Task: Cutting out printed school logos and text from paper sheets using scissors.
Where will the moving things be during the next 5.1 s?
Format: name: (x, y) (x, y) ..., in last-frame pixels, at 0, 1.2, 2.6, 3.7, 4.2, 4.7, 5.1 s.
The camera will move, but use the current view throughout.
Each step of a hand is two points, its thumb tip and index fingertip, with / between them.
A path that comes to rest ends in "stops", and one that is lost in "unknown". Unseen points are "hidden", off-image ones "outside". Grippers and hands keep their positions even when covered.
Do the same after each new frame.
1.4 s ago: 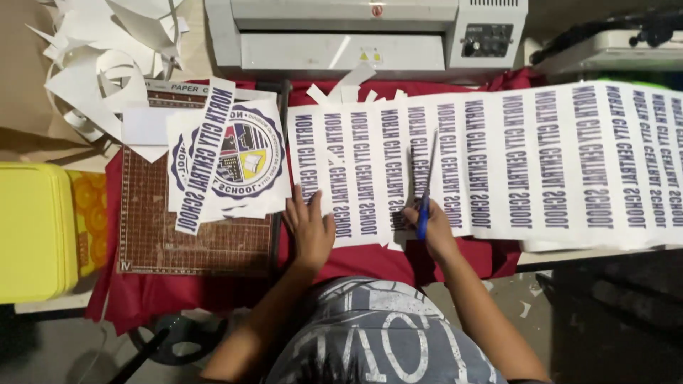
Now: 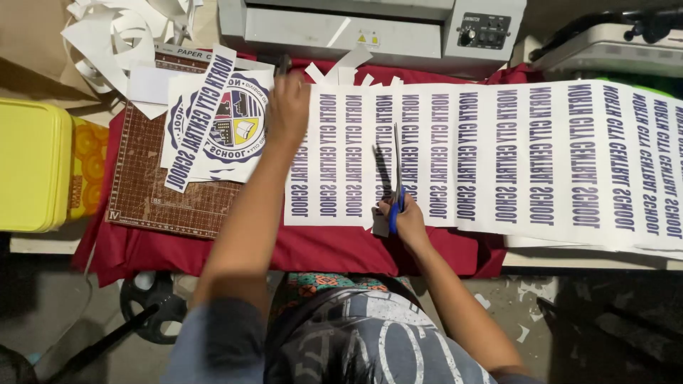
blue-handled scissors: (398, 190) (366, 244) (346, 234) (343, 224) (340, 199) (341, 189) (341, 179)
long sheet with repeated school text: (480, 158) (476, 150) (480, 143) (478, 153) stops
left hand: (302, 94)/(306, 88) (316, 151)/(314, 132) (316, 144)/(310, 122) (315, 160)/(310, 139) (314, 164)/(310, 146) (311, 150)/(309, 141) (309, 134)/(310, 152)
right hand: (381, 203)/(387, 203) (382, 262)/(355, 270) (361, 241)/(339, 267) (344, 214)/(332, 237) (338, 197)/(326, 218) (333, 192)/(325, 209) (340, 178)/(322, 194)

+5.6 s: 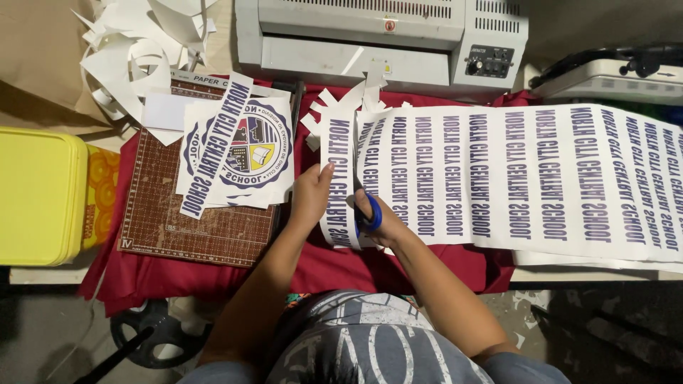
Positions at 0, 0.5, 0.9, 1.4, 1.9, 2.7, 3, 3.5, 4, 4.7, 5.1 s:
blue-handled scissors: (361, 194) (358, 193) (403, 144) (426, 158) (382, 211) (372, 200) (373, 197) (412, 161) (414, 151) (412, 263) (411, 260)
long sheet with repeated school text: (496, 176) (513, 180) stops
paper strip with school name: (339, 176) (337, 178) (345, 208) (344, 168) (325, 145) (317, 151) (312, 151) (374, 211) (368, 170) (379, 164) (379, 167)
left hand: (331, 164)/(332, 178) (330, 168)/(331, 182) (342, 195)/(342, 201) (383, 185)/(389, 177) (347, 140)/(348, 131) (345, 148)/(349, 140) (341, 148)/(343, 139) (372, 249)/(382, 241) (361, 205)/(367, 211) (388, 201)/(393, 208) (385, 203)/(392, 207)
right hand: (360, 191)/(341, 209) (351, 191)/(342, 209) (379, 171)/(379, 170) (397, 173)/(394, 178) (381, 251)/(370, 232) (371, 233)/(363, 231) (367, 223)/(367, 224) (388, 185)/(381, 181) (391, 167)/(398, 164) (420, 283)/(410, 299) (416, 274)/(408, 295)

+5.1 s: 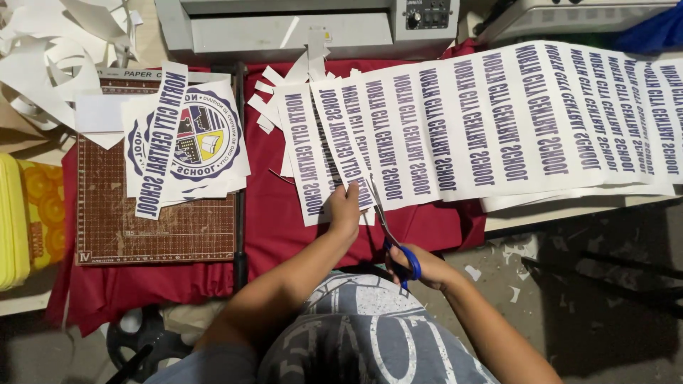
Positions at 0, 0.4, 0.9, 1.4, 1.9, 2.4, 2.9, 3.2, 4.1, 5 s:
blue-handled scissors: (387, 235) (386, 237) (383, 228) (379, 219) (377, 207) (375, 196) (373, 189) (372, 187) (373, 178) (373, 167)
paper strip with school name: (343, 147) (342, 148) (348, 151) (353, 156) (355, 154) (359, 164) (358, 169) (357, 169) (359, 177) (361, 182)
left hand: (354, 183)/(362, 186) (355, 184)/(362, 188) (358, 187)/(364, 192) (359, 192)/(362, 202) (361, 196)/(366, 203) (361, 200)/(367, 207) (359, 205)/(363, 211) (358, 204)/(360, 215) (360, 209)/(361, 218) (359, 216)/(362, 221)
right hand: (393, 248)/(390, 270) (385, 251)/(388, 267) (379, 235)/(380, 251) (375, 218)/(375, 239) (373, 205)/(364, 220) (370, 197)/(358, 212) (369, 191)/(356, 207) (364, 191)/(356, 209) (367, 179)/(354, 195) (368, 166)/(352, 182)

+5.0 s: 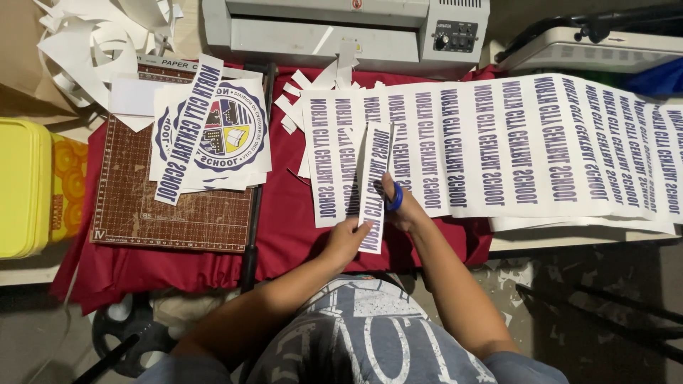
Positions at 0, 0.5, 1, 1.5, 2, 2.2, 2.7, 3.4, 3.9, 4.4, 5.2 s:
blue-handled scissors: (390, 176) (428, 154) (417, 151) (390, 169) (395, 172) (406, 193) (396, 240) (391, 238) (388, 230) (387, 222) (386, 224)
paper strip with school name: (376, 189) (376, 189) (349, 184) (347, 158) (366, 161) (355, 149) (362, 149) (359, 145) (368, 153) (369, 159) (370, 171)
left hand: (371, 223)/(373, 227) (337, 220)/(344, 220) (303, 179)/(308, 176) (330, 111)/(332, 95) (366, 199)/(358, 172) (362, 186)/(354, 163) (379, 192)/(376, 175) (378, 192)/(375, 174) (384, 202)/(381, 185) (382, 211)/(379, 193) (376, 229)/(380, 212)
right hand: (385, 174)/(367, 188) (408, 164)/(403, 165) (395, 171)/(398, 160) (370, 192)/(379, 189) (378, 186)/(383, 187) (399, 210)/(393, 216) (404, 260)/(389, 266) (392, 252)/(389, 264) (386, 241)/(385, 257) (386, 228)/(380, 246) (382, 226)/(374, 242)

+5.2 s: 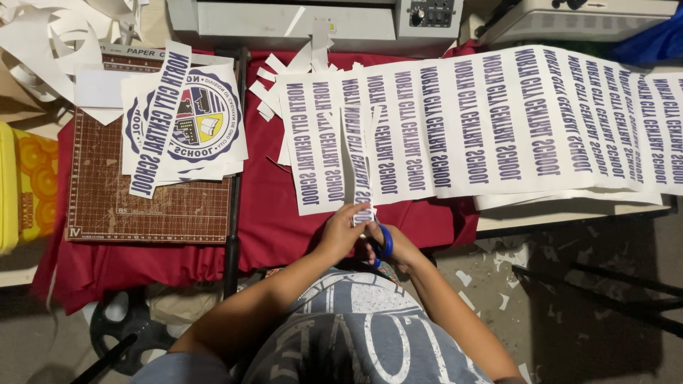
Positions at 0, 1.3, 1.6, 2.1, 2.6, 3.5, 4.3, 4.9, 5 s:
blue-handled scissors: (376, 219) (379, 209) (379, 208) (373, 207) (377, 206) (364, 201) (360, 189) (383, 204) (394, 214)
paper strip with school name: (357, 165) (365, 188) (365, 189) (358, 190) (363, 194) (347, 192) (169, 142) (173, 124) (173, 124)
left hand: (366, 225)/(370, 207) (373, 244)/(373, 226) (368, 237)/(369, 230) (363, 156)/(359, 141) (366, 167)/(367, 154) (352, 180)/(355, 167) (183, 99)/(185, 81) (311, 174)/(308, 161) (326, 184)/(319, 169)
right hand: (371, 221)/(364, 238) (375, 210)/(366, 225) (372, 212)/(365, 225) (372, 219)/(368, 232) (371, 217)/(361, 225) (359, 206)/(355, 220) (360, 199)/(357, 216) (382, 220)/(381, 228) (391, 229)/(388, 236)

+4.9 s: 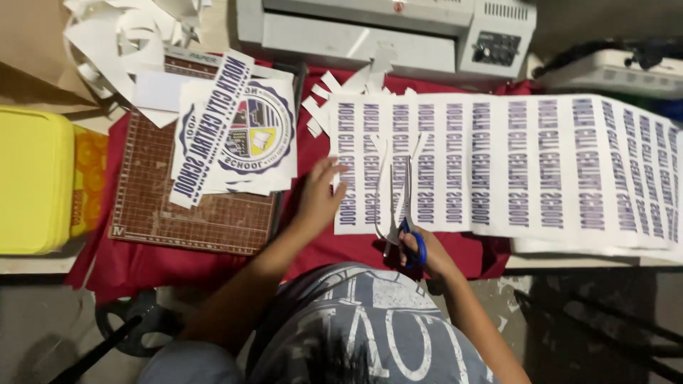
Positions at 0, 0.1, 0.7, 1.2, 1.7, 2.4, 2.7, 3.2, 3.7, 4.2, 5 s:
blue-handled scissors: (407, 219) (416, 230) (408, 235) (394, 260) (383, 244) (378, 245) (375, 234) (371, 223) (371, 214) (369, 212) (367, 208)
long sheet with repeated school text: (507, 165) (507, 165) (506, 158) (508, 149) (511, 150) (513, 150) (514, 154) (513, 157) (512, 159) (515, 162) (512, 165)
left hand: (340, 181)/(339, 168) (352, 192)/(348, 177) (349, 180)/(352, 167) (357, 173)/(354, 157) (364, 179)/(358, 155) (361, 180)/(358, 156) (362, 184)/(358, 160) (359, 189)/(356, 167) (360, 193)/(357, 172) (359, 194)/(356, 171) (348, 173)/(347, 156)
right hand: (404, 235)/(400, 242) (412, 245)/(406, 251) (400, 249)/(396, 263) (415, 280)/(403, 298) (396, 255)/(382, 280) (383, 254)/(378, 280) (379, 238)/(372, 266) (375, 225)/(368, 253) (373, 216)/(364, 239) (366, 217)/(363, 236) (365, 212)/(360, 231)

